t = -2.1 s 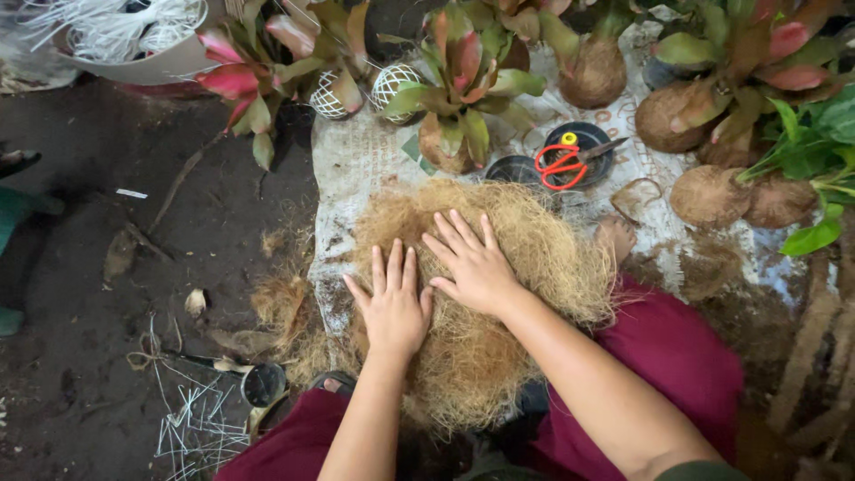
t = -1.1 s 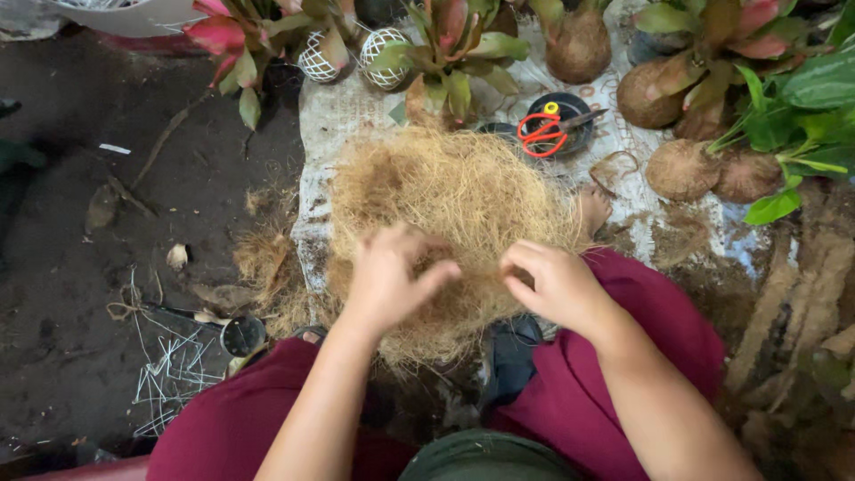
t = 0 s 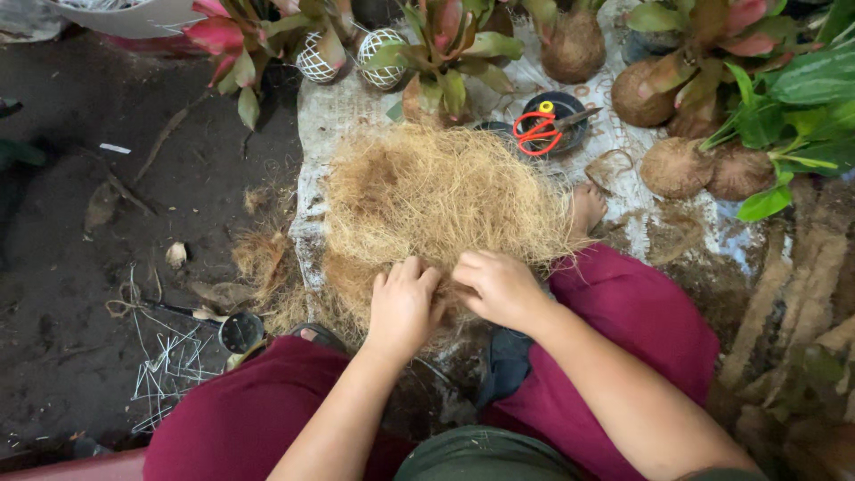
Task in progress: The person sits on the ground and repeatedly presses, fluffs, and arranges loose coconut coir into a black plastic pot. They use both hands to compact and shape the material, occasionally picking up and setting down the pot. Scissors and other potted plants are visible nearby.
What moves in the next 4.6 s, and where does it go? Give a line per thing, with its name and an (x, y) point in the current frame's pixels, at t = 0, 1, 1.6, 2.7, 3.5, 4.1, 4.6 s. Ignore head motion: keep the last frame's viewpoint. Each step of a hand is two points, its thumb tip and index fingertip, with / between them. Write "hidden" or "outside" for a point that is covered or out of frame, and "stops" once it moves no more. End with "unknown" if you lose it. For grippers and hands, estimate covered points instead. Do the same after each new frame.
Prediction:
left hand: (437, 306)/(435, 274) (384, 268)/(388, 258) (442, 314)/(440, 302) (364, 272)/(347, 283) (354, 276)/(360, 274) (357, 278)/(355, 272) (407, 270)/(384, 237)
right hand: (465, 293)/(461, 283) (520, 267)/(517, 254) (476, 301)/(464, 281) (417, 346)/(408, 284) (415, 337)/(412, 274) (449, 328)/(424, 287) (450, 257)/(449, 213)

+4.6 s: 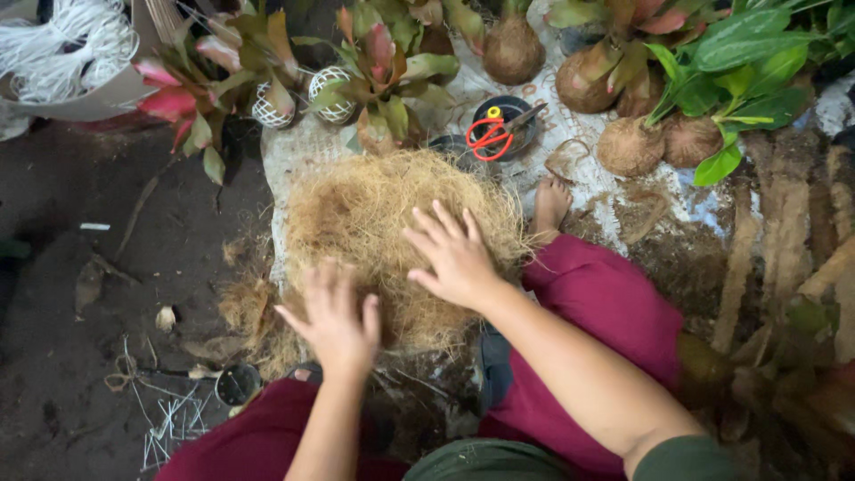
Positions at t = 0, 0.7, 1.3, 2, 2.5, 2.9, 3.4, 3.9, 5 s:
pile of loose coconut coir: (405, 249) (370, 244) (392, 231) stops
empty black plastic pot: (450, 147) (450, 147) (450, 147) (450, 147) hidden hidden hidden hidden (456, 184)
left hand: (372, 297)/(345, 269) (423, 322)/(396, 273) (378, 304)/(358, 267) (239, 302)/(235, 276) (138, 329)/(153, 295) (124, 333)/(142, 298) (128, 333)/(146, 297) (159, 328)/(179, 297) unknown
right hand: (411, 277)/(403, 235) (393, 246)/(400, 194) (571, 289)/(576, 252) (634, 329)/(642, 307) (731, 327)/(734, 284) (556, 335)/(548, 283) (562, 329)/(554, 273) (547, 340)/(538, 281) (491, 220)/(482, 192)

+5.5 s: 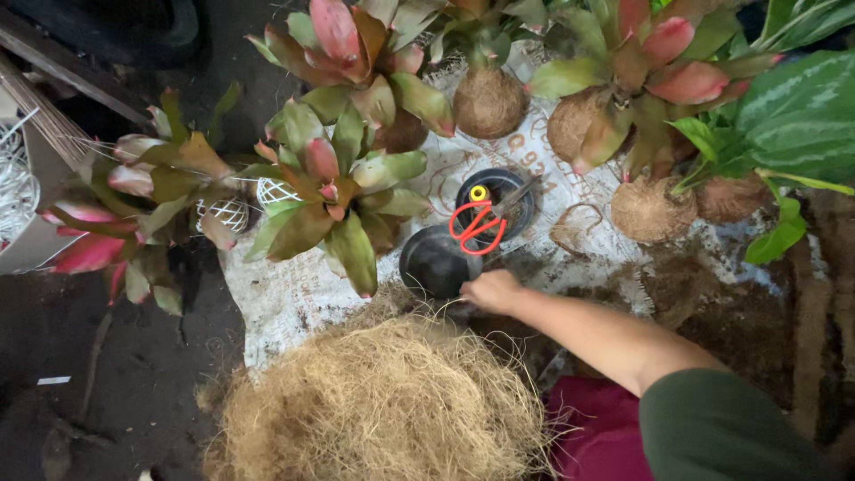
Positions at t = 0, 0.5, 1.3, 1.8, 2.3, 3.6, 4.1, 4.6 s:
pile of loose coconut coir: (381, 408) (381, 408) (381, 408) (364, 423) (351, 429) (371, 356) (376, 368) (371, 384)
empty black plastic pot: (438, 263) (467, 280) (577, 235) (447, 374) (469, 432) (505, 394) stops
right hand: (464, 300)/(468, 294) (477, 285)/(491, 282) (579, 269)/(607, 236) outside outside outside stops

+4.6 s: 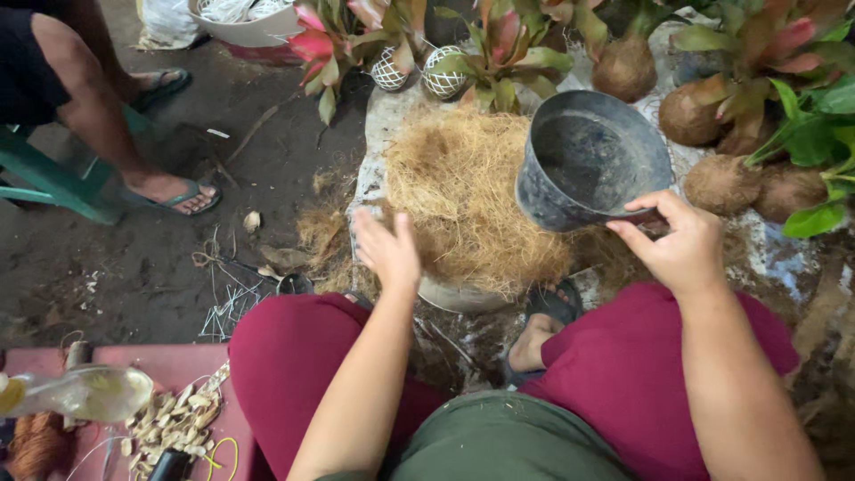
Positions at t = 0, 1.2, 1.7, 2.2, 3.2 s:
pile of loose coconut coir: (468, 200) (479, 203) (471, 217) (466, 232) (456, 223)
empty black plastic pot: (592, 162) (629, 130) (584, 128) (580, 122) (604, 143)
left hand: (401, 215)/(359, 209) (485, 256)/(473, 219) (489, 263)/(467, 219) (522, 234)/(512, 199) (497, 218)/(481, 176)
right hand: (613, 222)/(634, 206) (651, 193)/(667, 184) (610, 192)/(628, 176) (613, 187)/(627, 166) (639, 210)/(653, 190)

